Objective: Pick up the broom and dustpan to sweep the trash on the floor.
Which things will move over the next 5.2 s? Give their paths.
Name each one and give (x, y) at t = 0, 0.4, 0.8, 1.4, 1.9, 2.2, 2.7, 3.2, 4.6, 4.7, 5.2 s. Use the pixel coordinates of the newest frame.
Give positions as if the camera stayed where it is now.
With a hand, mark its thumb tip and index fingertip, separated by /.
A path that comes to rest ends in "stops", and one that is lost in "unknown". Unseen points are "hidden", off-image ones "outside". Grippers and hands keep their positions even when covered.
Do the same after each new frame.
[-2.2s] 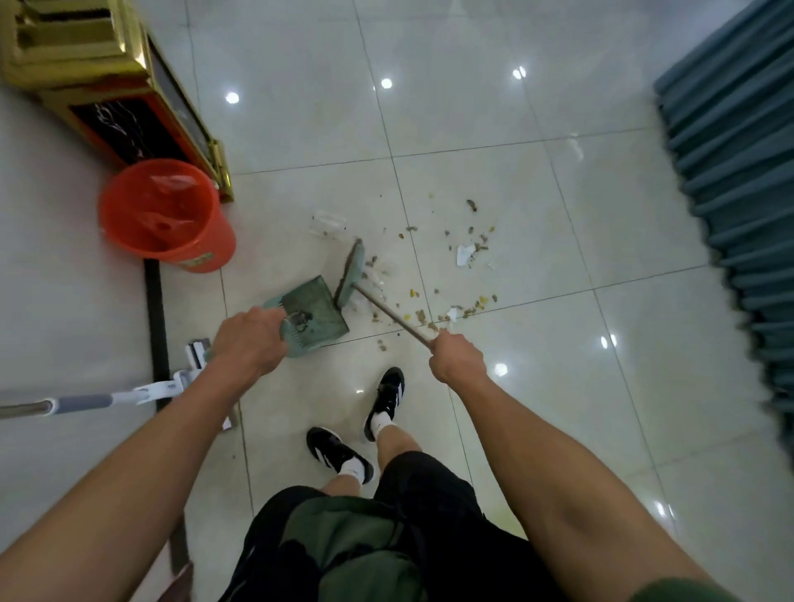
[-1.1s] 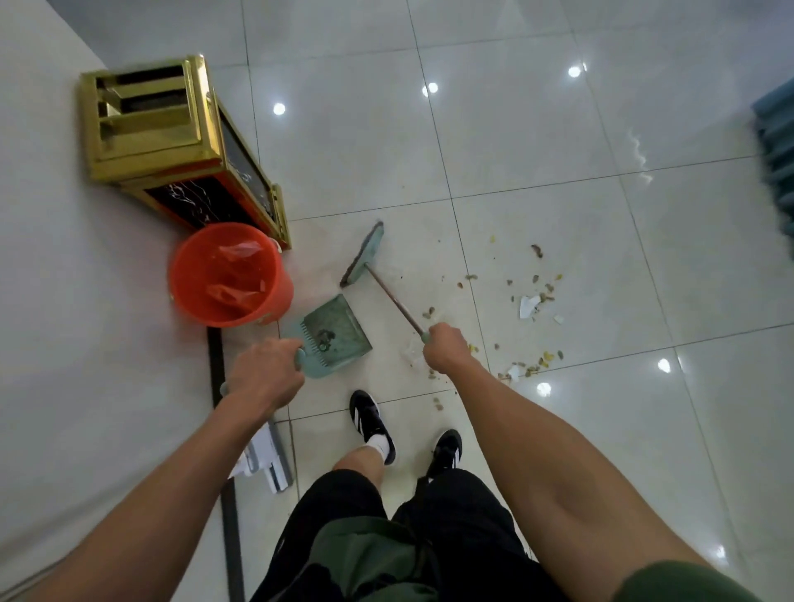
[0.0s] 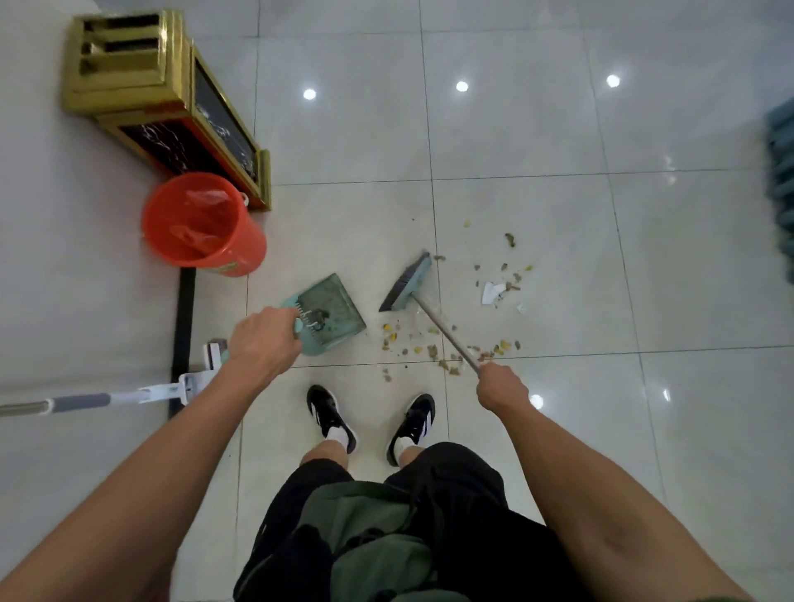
green broom: (411, 288) (431, 325) (369, 367) (398, 400) (459, 384) (450, 435) (464, 463) (526, 353) (463, 339) (464, 338) (423, 262)
green dustpan: (325, 315) (332, 386) (308, 459) (358, 495) (429, 497) (448, 541) (479, 569) (512, 451) (406, 387) (413, 387) (375, 323)
pile of peel scraps and crumbs: (447, 335) (455, 369) (443, 409) (472, 386) (519, 384) (531, 415) (526, 411) (582, 363) (505, 374) (509, 375) (461, 313)
left hand: (288, 334)/(292, 329) (290, 409)/(293, 403) (277, 501)/(281, 487) (338, 553)/(338, 543) (410, 553)/(409, 544) outside/(435, 595) outside (499, 499)/(494, 489) (373, 411)/(375, 400) (379, 409)/(382, 397) (341, 342)/(347, 331)
right hand: (491, 380)/(485, 378) (516, 410)/(510, 403) (499, 438)/(485, 429) (522, 422)/(515, 419) (582, 402)/(570, 398) (589, 429)/(577, 424) (589, 432)/(577, 429) (649, 361)/(640, 359) (560, 409)/(554, 409) (562, 411)/(555, 409) (510, 371)/(503, 364)

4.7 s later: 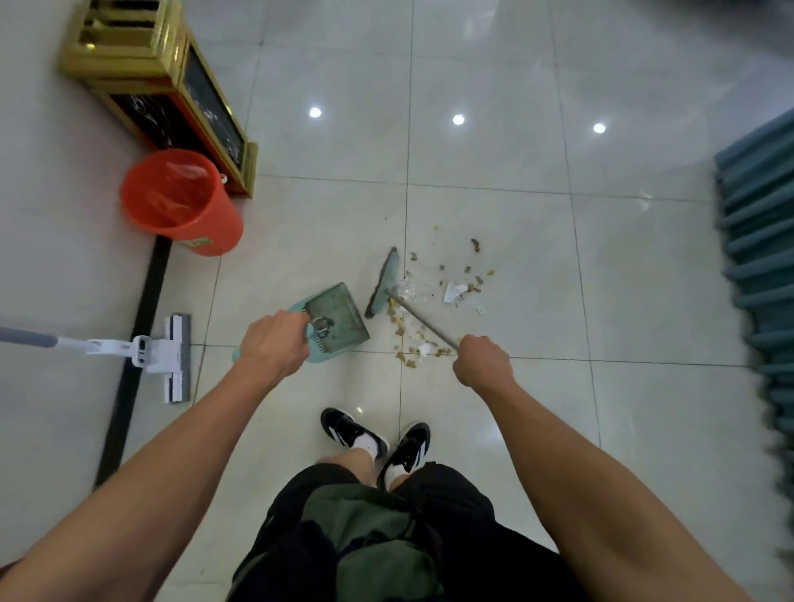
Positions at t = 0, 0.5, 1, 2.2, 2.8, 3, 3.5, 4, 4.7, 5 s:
green broom: (388, 287) (360, 219) (338, 157) (407, 189) (419, 130) (421, 145) (399, 200) (444, 154) (478, 105) (482, 149)
green dustpan: (333, 321) (305, 262) (281, 187) (328, 200) (358, 120) (362, 119) (349, 149) (374, 123) (426, 70) (424, 90)
white paper scrap: (454, 293) (454, 293) (454, 293) (454, 293) (454, 293) (454, 293) (420, 212) (457, 285) stops
pile of peel scraps and crumbs: (426, 323) (424, 309) (424, 309) (424, 309) (424, 309) (424, 309) (390, 237) (422, 306) stops
left hand: (296, 335)/(302, 328) (269, 274)/(278, 267) (246, 195)/(256, 195) (294, 180)/(296, 185) (326, 106)/(330, 113) (333, 106)/(336, 113) (322, 128)/(324, 132) (346, 95)/(348, 100) (398, 47)/(397, 55) (397, 61)/(401, 72)
right hand: (471, 360)/(466, 358) (430, 324)/(426, 319) (368, 242)/(368, 243) (404, 305)/(401, 303) (401, 207)/(401, 211) (393, 227)/(397, 231) (362, 281)/(366, 282) (387, 243)/(392, 241) (434, 171)/(438, 174) (411, 205)/(418, 211)

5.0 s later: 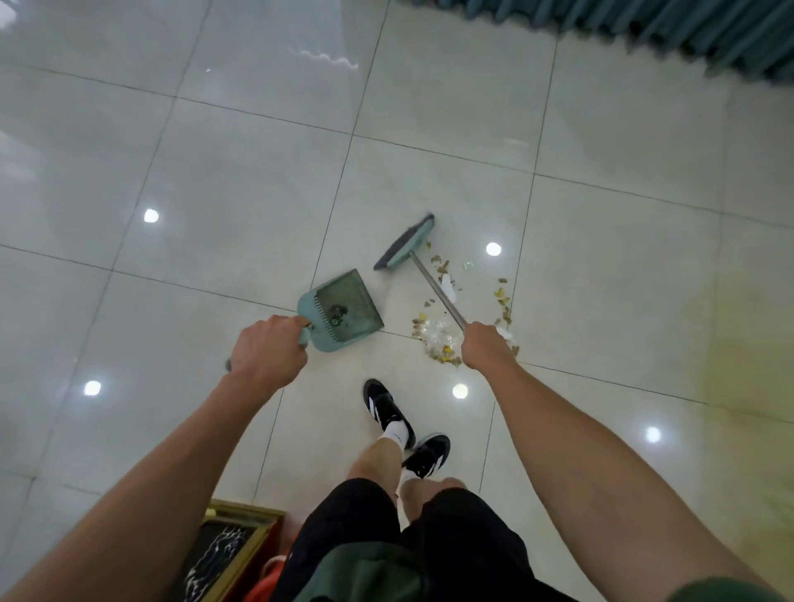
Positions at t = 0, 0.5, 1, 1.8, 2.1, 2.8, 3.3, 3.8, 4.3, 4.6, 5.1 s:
green broom: (409, 247) (488, 336) (499, 317) (477, 299) (444, 327) (484, 210) (495, 209) (476, 307) (506, 324) (498, 321) (525, 345)
green dustpan: (341, 310) (405, 353) (417, 346) (385, 257) (361, 276) (386, 197) (408, 183) (410, 243) (380, 287) (376, 289) (381, 281)
pile of peel scraps and crumbs: (452, 329) (484, 360) (483, 359) (458, 334) (440, 348) (458, 309) (458, 309) (449, 329) (442, 345) stops
left hand: (294, 342)/(305, 337) (357, 370)/(363, 363) (367, 344)/(372, 341) (334, 249)/(342, 251) (313, 261)/(320, 263) (342, 180)/(345, 185) (374, 161)/(381, 167) (374, 216)/(380, 221) (355, 252)/(359, 254) (348, 250)/(353, 256) (342, 244)/(344, 250)
right hand: (478, 354)/(474, 344) (525, 457)/(520, 443) (522, 452)/(516, 442) (435, 406)/(437, 406) (402, 428)/(403, 429) (434, 309)/(439, 312) (450, 306)/(455, 308) (422, 402)/(426, 402) (392, 440)/(397, 442) (388, 424)/(390, 424) (423, 439)/(434, 438)

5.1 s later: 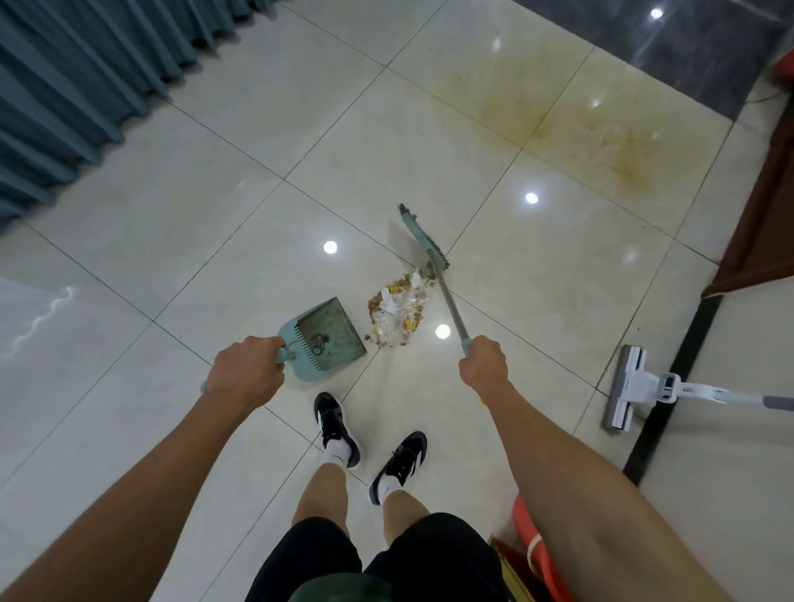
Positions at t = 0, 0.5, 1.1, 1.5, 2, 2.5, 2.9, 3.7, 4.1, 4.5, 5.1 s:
green broom: (428, 246) (419, 276) (339, 338) (288, 367) (265, 377) (254, 341) (262, 307) (327, 360) (383, 334) (364, 360) (285, 377)
green dustpan: (323, 339) (322, 351) (283, 371) (266, 389) (256, 402) (237, 403) (231, 398) (253, 398) (263, 404) (276, 397) (259, 415)
white paper scrap: (388, 300) (388, 300) (323, 333) (302, 353) (275, 379) (271, 368) (264, 367) (287, 367) (298, 375) (305, 371) (280, 390)
pile of peel scraps and crumbs: (398, 308) (393, 311) (345, 362) (306, 374) (291, 385) (271, 385) (256, 385) (273, 386) (284, 393) (293, 388) (280, 400)
clear plastic wrapper: (390, 329) (390, 329) (366, 380) (360, 399) (351, 426) stops
left hand: (271, 360)/(278, 360) (275, 374)/(280, 374) (246, 402)/(252, 400) (232, 406)/(237, 405) (217, 416)/(223, 411) (190, 421)/(196, 415) (178, 425)/(185, 419) (212, 399)/(222, 396) (220, 400)/(228, 397) (230, 401)/(236, 398) (211, 423)/(215, 424)
right hand: (471, 361)/(474, 352) (466, 373)/(468, 370) (396, 454)/(397, 452) (382, 482)/(381, 488) (369, 482)/(369, 483) (350, 445)/(351, 445) (320, 414)/(323, 414) (374, 485)/(380, 459) (413, 489)/(416, 472) (397, 498)/(402, 484) (362, 517)/(361, 509)

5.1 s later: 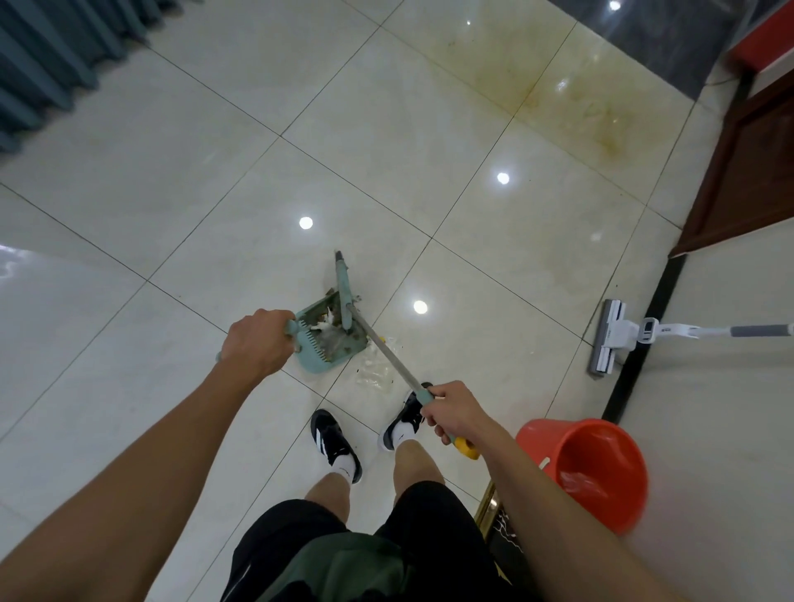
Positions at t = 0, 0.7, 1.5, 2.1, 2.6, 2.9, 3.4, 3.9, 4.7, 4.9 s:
green broom: (347, 298) (309, 267) (327, 293) (322, 299) (317, 285) (316, 280) (274, 267) (315, 320) (395, 322) (399, 327)
green dustpan: (328, 331) (263, 355) (265, 353) (243, 348) (242, 331) (239, 336) (225, 363) (239, 382) (293, 392) (277, 363)
white paper scrap: (325, 323) (257, 345) (260, 343) (236, 342) (234, 332) (232, 337) (215, 363) (233, 379) (286, 387) (271, 355)
pile of peel scraps and crumbs: (333, 328) (266, 348) (266, 345) (242, 343) (241, 329) (238, 335) (224, 361) (240, 379) (293, 389) (278, 359)
left hand: (282, 338)/(286, 339) (209, 382)/(217, 378) (217, 398)/(216, 391) (185, 413)/(190, 411) (199, 439)/(197, 429) (188, 442)/(189, 431) (168, 423)/(172, 415) (189, 411)/(192, 407) (248, 388)/(251, 381) (241, 354)/(242, 349)
right hand: (433, 417)/(427, 412) (384, 380)/(378, 372) (383, 394)/(377, 388) (382, 390)/(369, 390) (374, 388)/(361, 384) (374, 389)/(364, 380) (334, 358)/(333, 347) (392, 403)/(386, 396) (443, 475)/(440, 454) (425, 472)/(428, 457)

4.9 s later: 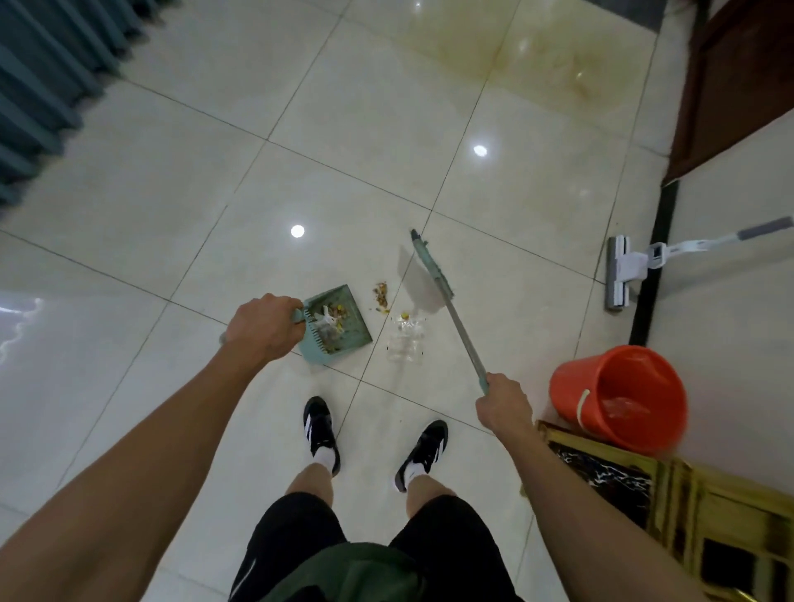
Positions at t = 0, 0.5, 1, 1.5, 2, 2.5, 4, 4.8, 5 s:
green broom: (435, 276) (355, 264) (325, 264) (338, 273) (310, 281) (335, 314) (444, 360) (329, 333) (329, 323)
green dustpan: (334, 324) (306, 293) (298, 305) (282, 308) (274, 317) (286, 355) (336, 377) (307, 360) (301, 355)
white paper scrap: (326, 318) (300, 285) (291, 299) (275, 303) (266, 312) (277, 349) (331, 370) hidden hidden
pile of peel scraps and crumbs: (334, 320) (307, 288) (304, 300) (286, 303) (278, 311) (287, 347) (342, 372) (311, 357) (307, 351)
clear plastic wrapper: (404, 344) (404, 344) (404, 344) (404, 344) (404, 344) (404, 344) (404, 344) (345, 352) (340, 346)
left hand: (300, 320)/(298, 317) (273, 283)/(270, 287) (263, 295)/(259, 299) (241, 304)/(240, 306) (234, 310)/(234, 314) (243, 340)/(238, 352) (292, 363)/(289, 366) (270, 339)/(260, 349) (256, 343)/(247, 353)
right hand: (489, 399)/(487, 388) (408, 385)/(404, 378) (417, 381)/(411, 376) (407, 396)/(403, 391) (391, 418)/(389, 414) (418, 448)/(414, 440) (460, 510)/(462, 497) (379, 486)/(370, 483) (387, 487)/(380, 479)

